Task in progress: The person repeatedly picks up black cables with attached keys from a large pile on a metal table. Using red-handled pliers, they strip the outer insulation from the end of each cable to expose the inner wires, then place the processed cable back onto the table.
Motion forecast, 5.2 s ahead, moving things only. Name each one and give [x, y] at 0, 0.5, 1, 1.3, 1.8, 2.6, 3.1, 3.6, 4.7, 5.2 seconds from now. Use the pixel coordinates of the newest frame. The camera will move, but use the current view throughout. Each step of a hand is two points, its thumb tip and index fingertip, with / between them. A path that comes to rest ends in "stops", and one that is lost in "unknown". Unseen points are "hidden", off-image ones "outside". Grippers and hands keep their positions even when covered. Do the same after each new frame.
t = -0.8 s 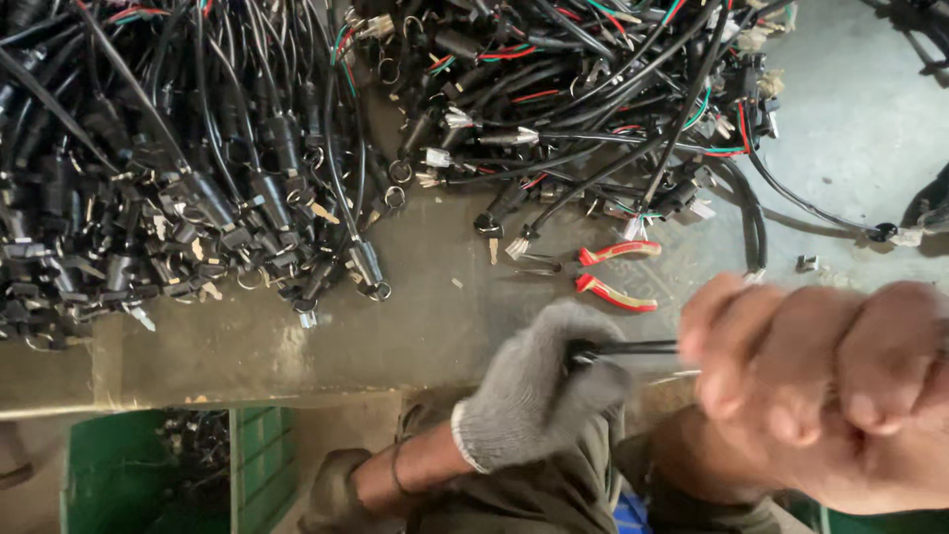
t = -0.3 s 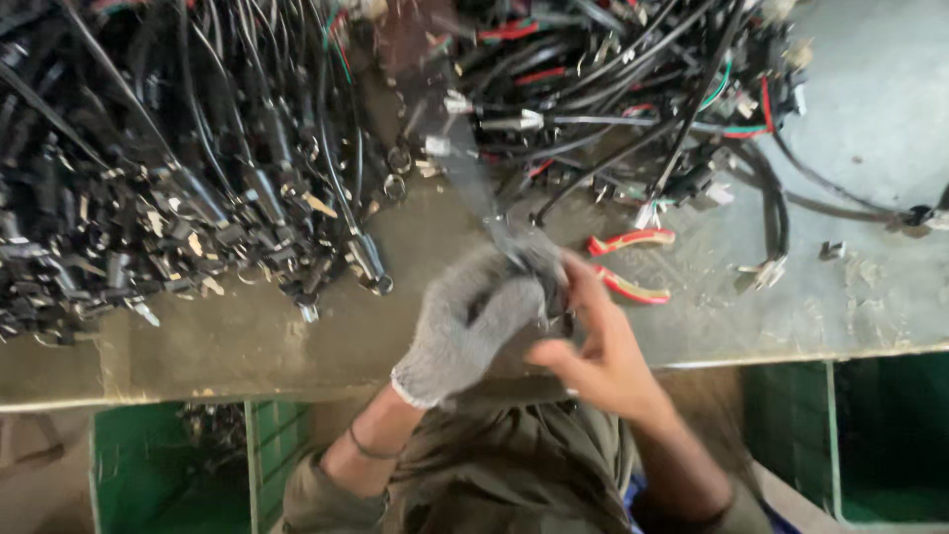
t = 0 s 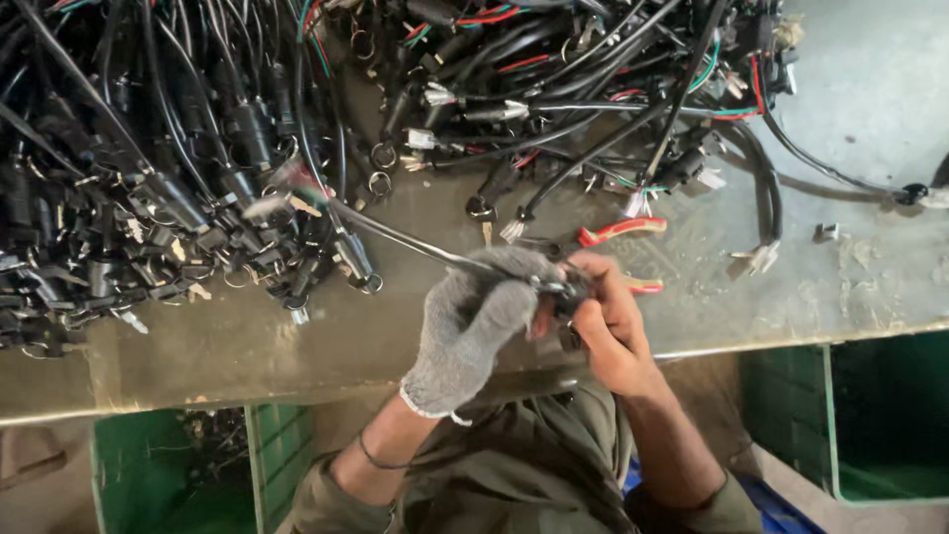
black cable with key switch: [430, 251] [413, 254] [473, 179] [489, 166] [455, 198] [485, 129] [679, 197] [654, 189] [615, 195] [661, 240]
red-handled pliers: [608, 249] [608, 249] [608, 249] [608, 249] [608, 249] [608, 249] [691, 247] [573, 290] [560, 308] [565, 302]
left hand: [530, 296]/[537, 267] [560, 321]/[551, 283] [551, 300]/[542, 250] [555, 307]/[547, 258] [560, 326]/[570, 272] [529, 270]/[523, 216] [549, 309]/[564, 279] [520, 293]/[535, 241] [516, 311]/[518, 250] [547, 369]/[561, 283]
right hand: [580, 299]/[569, 267] [575, 312]/[568, 274] [568, 307]/[562, 268] [576, 302]/[563, 267] [550, 282]/[527, 273] [537, 295]/[557, 234] [608, 268]/[614, 248] [564, 292]/[565, 259] [534, 318]/[559, 292] [527, 305]/[538, 283]

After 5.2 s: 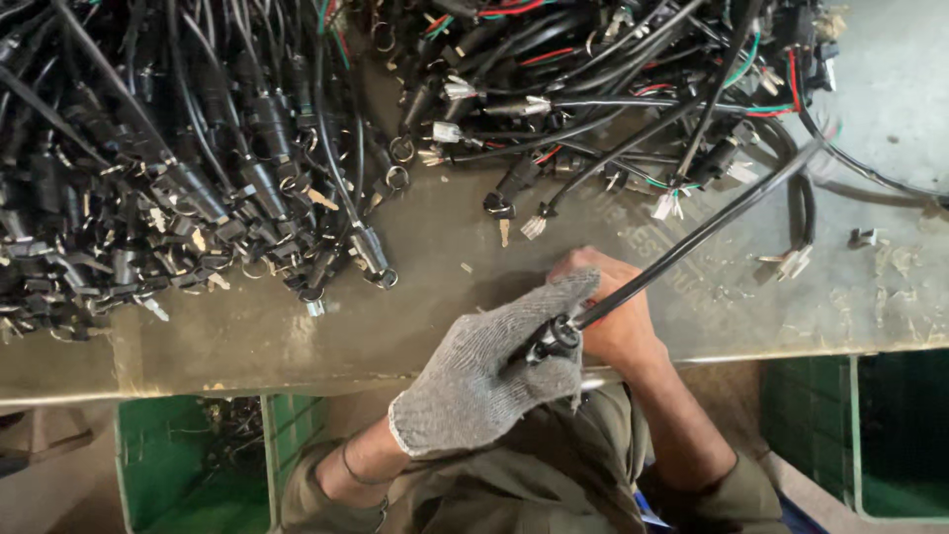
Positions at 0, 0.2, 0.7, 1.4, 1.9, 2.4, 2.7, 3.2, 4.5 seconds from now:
black cable with key switch: [690, 242] [673, 230] [681, 228] [689, 239] hidden hidden hidden hidden hidden
red-handled pliers: [584, 303] [586, 301] [604, 290] [605, 305] [608, 237] [635, 240] stops
black cable with key switch: hidden hidden hidden hidden hidden [825, 21] [915, 40] [676, 211] [707, 370]
left hand: [564, 372]/[581, 283] [564, 363]/[583, 269] [577, 373]/[576, 267] [577, 364]/[582, 271] [426, 317]/[387, 267] [527, 292]/[509, 225] [608, 258]/[585, 164] [554, 288]/[566, 261] [641, 400]/[628, 371]
right hand: [543, 305]/[556, 282] [537, 303]/[550, 265] [563, 300]/[569, 254] [580, 311]/[597, 277] [574, 265]/[616, 204] outside/[865, 24] outside [713, 212]/[664, 218] outside

